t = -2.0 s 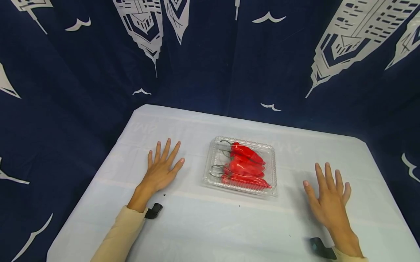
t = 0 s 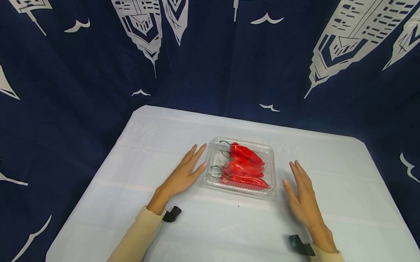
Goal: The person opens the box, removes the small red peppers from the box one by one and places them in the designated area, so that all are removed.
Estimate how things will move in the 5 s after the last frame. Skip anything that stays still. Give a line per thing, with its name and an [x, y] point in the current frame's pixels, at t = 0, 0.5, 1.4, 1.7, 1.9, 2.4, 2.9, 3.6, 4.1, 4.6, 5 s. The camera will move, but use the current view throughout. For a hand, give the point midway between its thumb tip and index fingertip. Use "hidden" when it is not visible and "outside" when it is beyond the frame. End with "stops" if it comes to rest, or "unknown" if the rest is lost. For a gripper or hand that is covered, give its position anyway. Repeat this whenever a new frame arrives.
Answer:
left hand: [210, 155] [218, 159] stops
right hand: [291, 172] [285, 172] [279, 174] [279, 174] [279, 175] [279, 180] [276, 182] [275, 187] [275, 188] [274, 191] [274, 192]

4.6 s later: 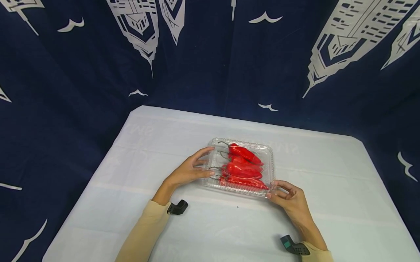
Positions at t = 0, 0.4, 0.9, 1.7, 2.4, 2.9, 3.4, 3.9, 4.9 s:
right hand: [273, 191] [273, 193] [274, 195] [273, 196] [273, 194] [273, 195] [276, 192] [279, 188] [274, 172]

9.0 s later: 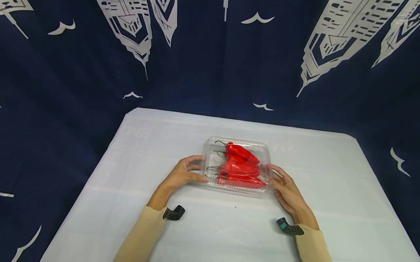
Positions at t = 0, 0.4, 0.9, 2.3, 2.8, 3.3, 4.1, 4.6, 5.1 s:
clear plastic clamshell box: [236, 166] [236, 166] [236, 167] [235, 167] [235, 167] [235, 167] [235, 166] [236, 165] [235, 156]
left hand: [211, 169] [212, 171] [213, 171] [213, 179] [212, 178] [212, 180] [211, 181] [212, 175] [210, 167]

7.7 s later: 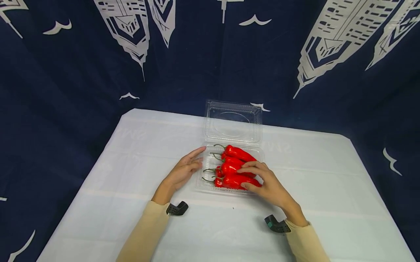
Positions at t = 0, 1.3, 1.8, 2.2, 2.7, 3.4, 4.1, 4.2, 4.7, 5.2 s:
small red pepper: [241, 181] [241, 182] [241, 180] [246, 178] [255, 172] [276, 163] [282, 165] stops
right hand: [244, 179] [240, 184] [241, 182] [245, 179] [255, 172] [277, 162] [286, 157] stops

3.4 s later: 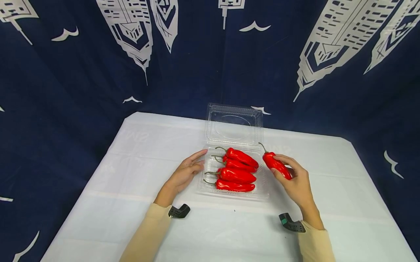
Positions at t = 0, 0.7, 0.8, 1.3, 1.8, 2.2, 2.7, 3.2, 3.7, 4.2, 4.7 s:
right hand: [278, 164] [286, 159] [287, 159] [288, 161] [287, 160] [288, 160] [286, 160] [288, 160] [290, 154] [278, 155] [265, 160]

